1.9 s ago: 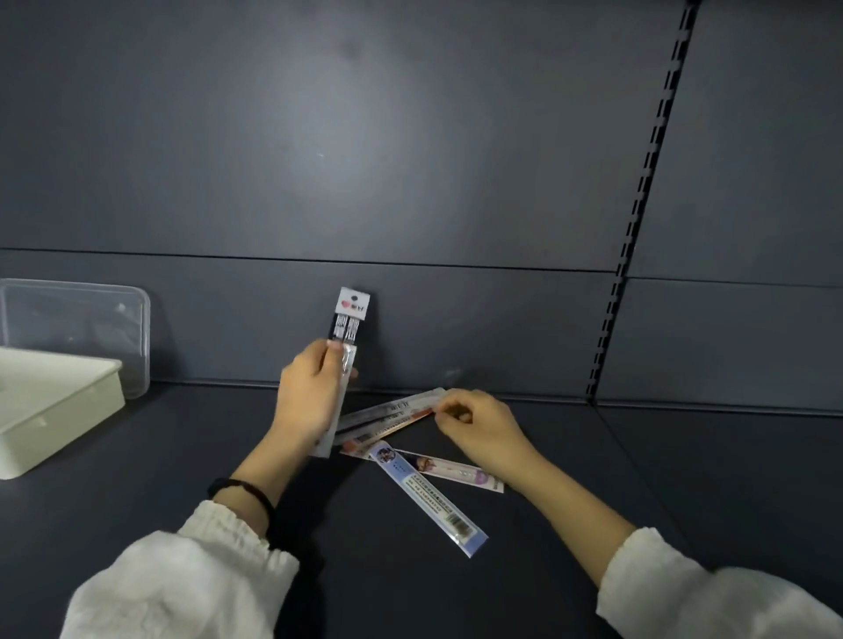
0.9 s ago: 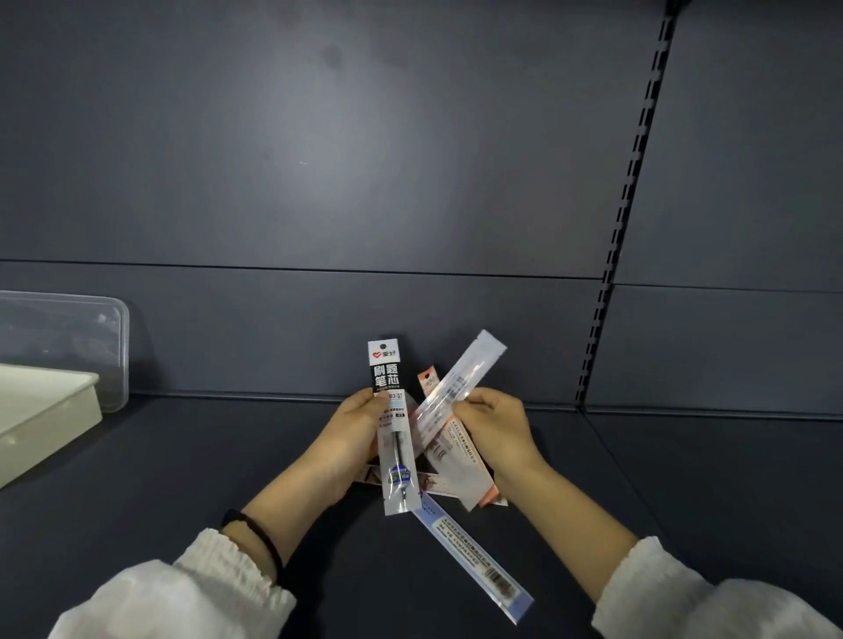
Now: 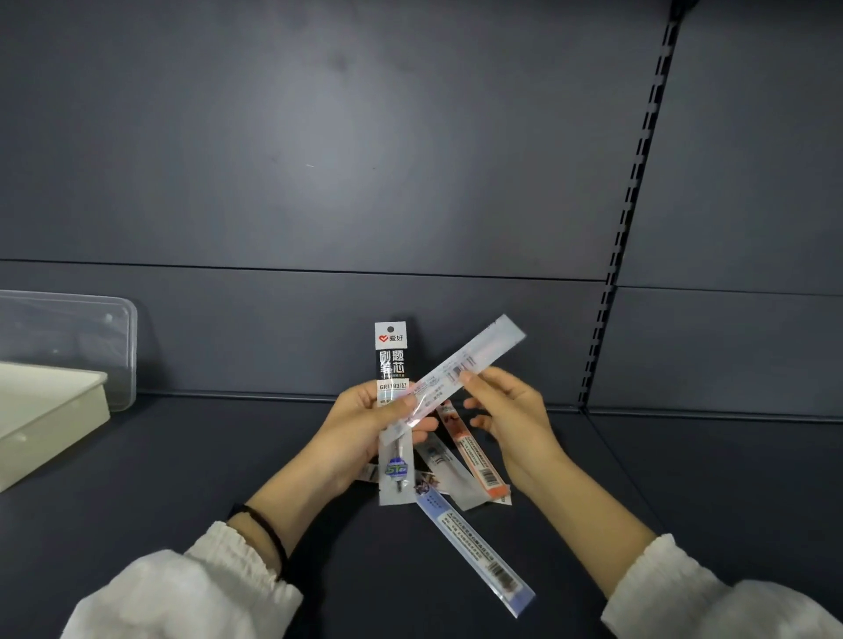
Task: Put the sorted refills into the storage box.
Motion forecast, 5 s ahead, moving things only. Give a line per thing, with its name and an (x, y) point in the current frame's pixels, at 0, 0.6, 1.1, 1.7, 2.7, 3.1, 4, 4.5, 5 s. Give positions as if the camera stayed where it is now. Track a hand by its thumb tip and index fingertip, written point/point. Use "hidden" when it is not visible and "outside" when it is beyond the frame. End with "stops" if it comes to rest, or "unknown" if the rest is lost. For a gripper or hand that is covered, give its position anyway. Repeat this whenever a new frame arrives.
black and white refill pack: (394, 414) (376, 394) (363, 410) (405, 403) (402, 411) hidden hidden hidden hidden
translucent white refill pack: (452, 377) (385, 415) (357, 422) (396, 420) hidden hidden hidden hidden hidden
orange refill pack: (472, 451) (472, 451) (474, 440) (417, 411) (396, 433) (324, 393) hidden hidden hidden
translucent white refill pack: (445, 466) (445, 466) (445, 466) (445, 466) (419, 410) (336, 402) (395, 440) (395, 448) (336, 417)
purple cartoon refill pack: (429, 482) (429, 482) (429, 482) (429, 482) (429, 482) (438, 490) (447, 402) (423, 425) (343, 399)
left hand: (416, 400)/(425, 396) (376, 367)/(390, 359) (358, 372)/(385, 374) (409, 389)/(425, 377) (397, 382)/(420, 377) (324, 350)/(340, 350) (415, 381)/(438, 386) (421, 382)/(437, 395) (343, 353)/(356, 375)
right hand: (460, 375)/(455, 368) (410, 444)/(428, 457) (460, 441)/(464, 435) (421, 413)/(407, 405) (423, 415)/(418, 398) (417, 468)/(417, 447) (441, 390)/(435, 393) (421, 404)/(433, 411) (400, 501)/(424, 465)

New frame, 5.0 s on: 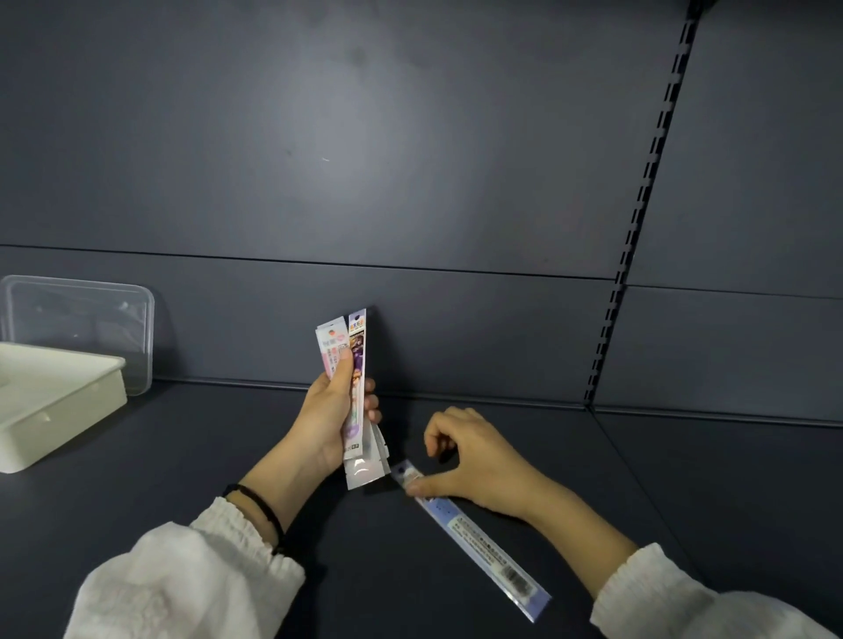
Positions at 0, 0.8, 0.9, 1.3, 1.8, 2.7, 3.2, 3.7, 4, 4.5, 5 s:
translucent white refill pack: (348, 402) (369, 418) (383, 424) (403, 419) (439, 411) hidden hidden hidden hidden hidden hidden
purple cartoon refill pack: (356, 385) (372, 400) (391, 408) (432, 446) (444, 393) (597, 436) outside hidden hidden hidden hidden
blue refill pack: (470, 539) (488, 437) (488, 436) (471, 430) (470, 391) (708, 488) outside hidden hidden hidden hidden
left hand: (352, 345)/(364, 366) (397, 365)/(394, 379) (410, 364)/(415, 389) (460, 398)/(482, 418) (471, 378)/(479, 370) (620, 451)/(621, 418) outside outside outside outside outside
right hand: (404, 490)/(429, 456) (451, 391)/(459, 402) (465, 369)/(468, 393) (460, 367)/(457, 397) (456, 348)/(450, 351) (608, 395)/(603, 389) outside outside outside outside outside

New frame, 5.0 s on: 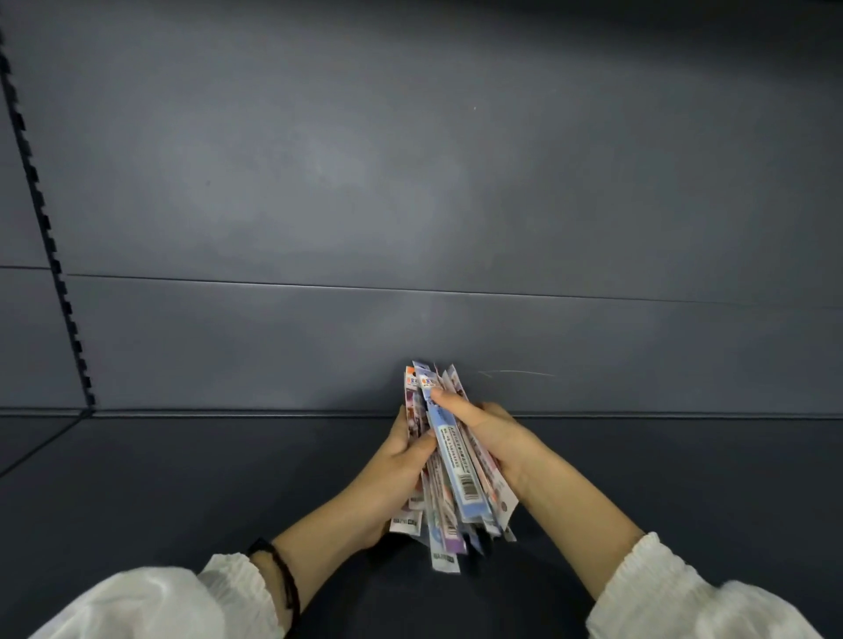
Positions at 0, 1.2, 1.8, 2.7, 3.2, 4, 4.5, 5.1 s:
bundle of colorful refill packs: (449, 464) (457, 393) (433, 409) outside outside outside outside outside
left hand: (440, 420)/(438, 391) (478, 471)/(460, 382) (452, 474)/(434, 392) outside unknown
right hand: (422, 393)/(447, 410) (434, 370)/(454, 322) (398, 390)/(426, 346) outside outside outside outside outside

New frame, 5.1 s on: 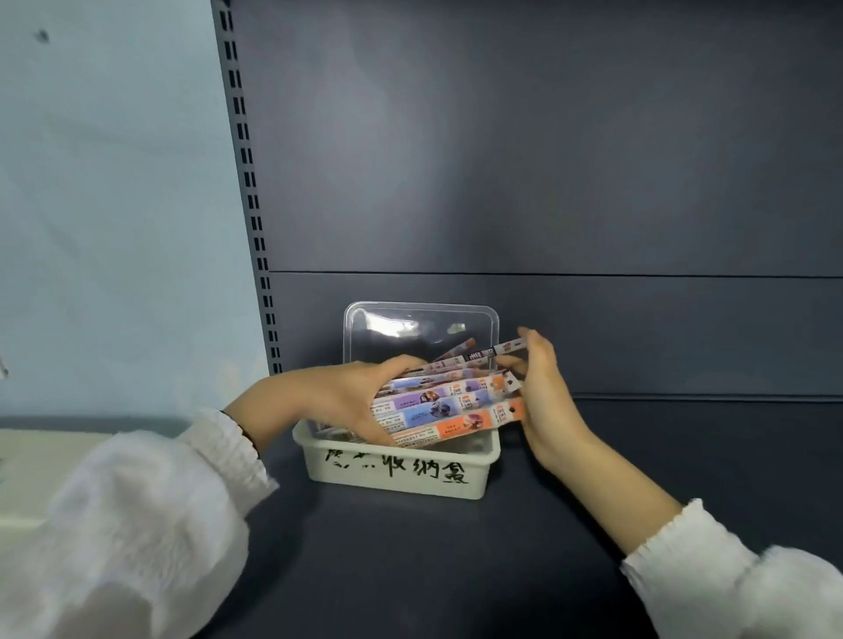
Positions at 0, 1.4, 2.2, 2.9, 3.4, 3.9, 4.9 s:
bundle of colorful refill packs: (428, 399) (430, 420) (424, 429) (420, 422) (422, 425) stops
left hand: (398, 453)/(433, 371) (407, 428)/(427, 388) (428, 446)/(456, 412) (404, 324)/(441, 361) (391, 402)/(405, 391) (392, 400)/(381, 335) (321, 335)/(353, 328)
right hand: (528, 330)/(509, 327) (480, 341)/(462, 343) (503, 372)/(488, 364) (520, 371)/(515, 374) (471, 414)/(471, 383) (486, 392)/(472, 401) (507, 361)/(492, 347)

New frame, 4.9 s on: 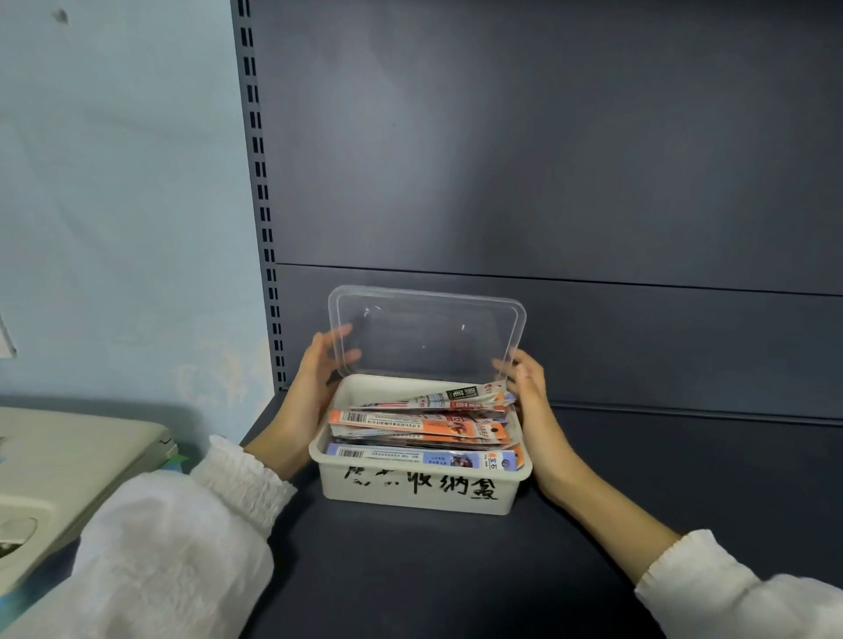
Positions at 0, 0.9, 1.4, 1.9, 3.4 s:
clear plastic lid: (424, 341) (432, 419) (432, 423) (432, 424) (428, 406)
left hand: (324, 331)/(357, 325) (367, 364)/(371, 366) (351, 381)/(363, 378) (350, 369)/(348, 382) (413, 441)/(390, 382)
right hand: (513, 367)/(498, 352) (507, 388)/(493, 381) (506, 395)/(491, 384) (511, 377)/(482, 404) (460, 453)/(457, 386)

